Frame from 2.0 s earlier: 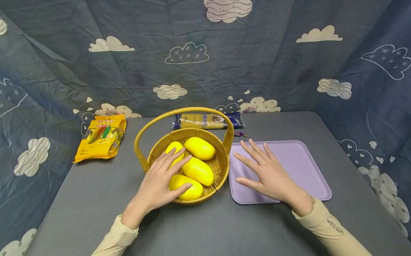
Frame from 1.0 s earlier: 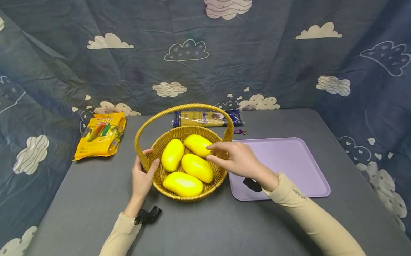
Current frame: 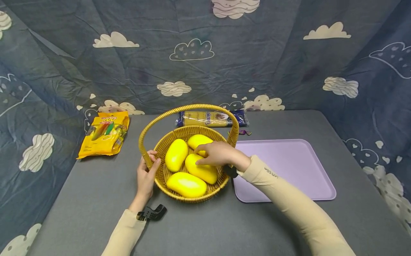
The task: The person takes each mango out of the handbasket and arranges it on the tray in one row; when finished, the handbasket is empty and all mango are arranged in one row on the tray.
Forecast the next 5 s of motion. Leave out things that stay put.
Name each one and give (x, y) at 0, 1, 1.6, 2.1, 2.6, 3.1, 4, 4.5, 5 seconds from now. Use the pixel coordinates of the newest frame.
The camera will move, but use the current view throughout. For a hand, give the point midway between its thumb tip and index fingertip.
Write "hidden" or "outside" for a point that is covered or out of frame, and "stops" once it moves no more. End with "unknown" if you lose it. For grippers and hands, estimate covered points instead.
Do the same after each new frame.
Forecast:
yellow mango: (201, 169) (201, 169) (201, 168) (201, 167) (201, 163) (202, 159) (229, 152) (254, 147) (251, 157)
right hand: (201, 157) (197, 161) (198, 163) (198, 161) (199, 156) (203, 151) (238, 149) (264, 143) (259, 148)

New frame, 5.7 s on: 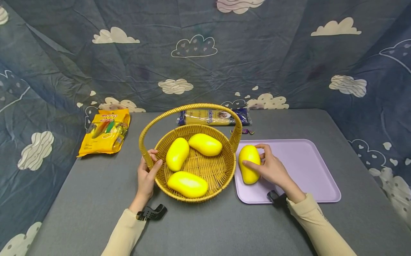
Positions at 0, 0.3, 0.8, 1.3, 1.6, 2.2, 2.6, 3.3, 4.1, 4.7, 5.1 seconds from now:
right hand: (257, 153) (255, 154) (255, 155) (257, 154) (260, 153) (258, 149) (241, 151) (204, 157) (192, 174) (189, 178) (189, 179)

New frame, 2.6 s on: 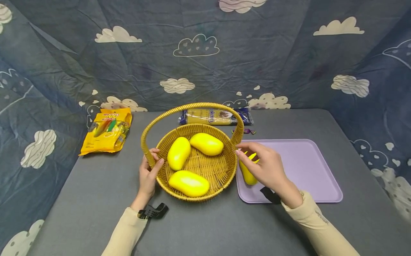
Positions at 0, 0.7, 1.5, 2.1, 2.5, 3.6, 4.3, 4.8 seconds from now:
yellow mango: (189, 183) (189, 183) (189, 183) (189, 184) (189, 184) (197, 178) (202, 174) (200, 168)
right hand: (243, 150) (205, 157) (194, 174) (190, 177) (190, 178) (197, 173) (200, 168) (199, 162)

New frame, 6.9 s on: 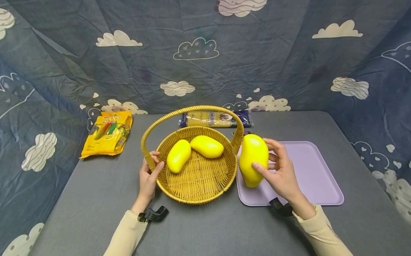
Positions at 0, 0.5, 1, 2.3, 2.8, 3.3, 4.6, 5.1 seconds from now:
yellow mango: (254, 161) (273, 154) (276, 159) (274, 167) stops
right hand: (264, 153) (282, 147) (283, 150) (280, 157) (280, 158) (284, 156) (231, 154) (204, 142)

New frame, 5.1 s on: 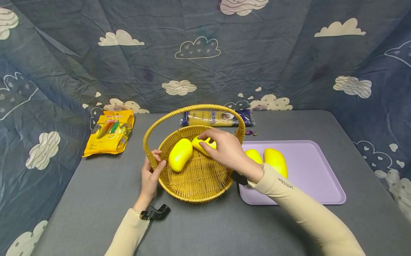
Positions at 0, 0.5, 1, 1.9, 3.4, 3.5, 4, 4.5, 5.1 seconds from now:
yellow mango: (207, 145) (207, 146) (207, 146) (209, 155) (206, 156) (204, 155) (202, 149) (208, 148) (239, 146)
right hand: (206, 141) (201, 140) (204, 141) (205, 149) (201, 149) (200, 147) (201, 139) (212, 142) (247, 141)

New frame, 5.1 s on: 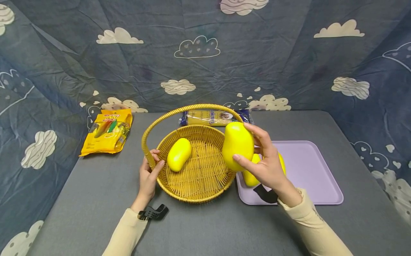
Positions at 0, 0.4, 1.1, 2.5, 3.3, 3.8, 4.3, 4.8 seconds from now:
yellow mango: (238, 146) (272, 143) (308, 149) (297, 167) stops
right hand: (247, 141) (282, 138) (317, 142) (300, 154) (308, 155) (297, 155) (260, 156) (222, 159)

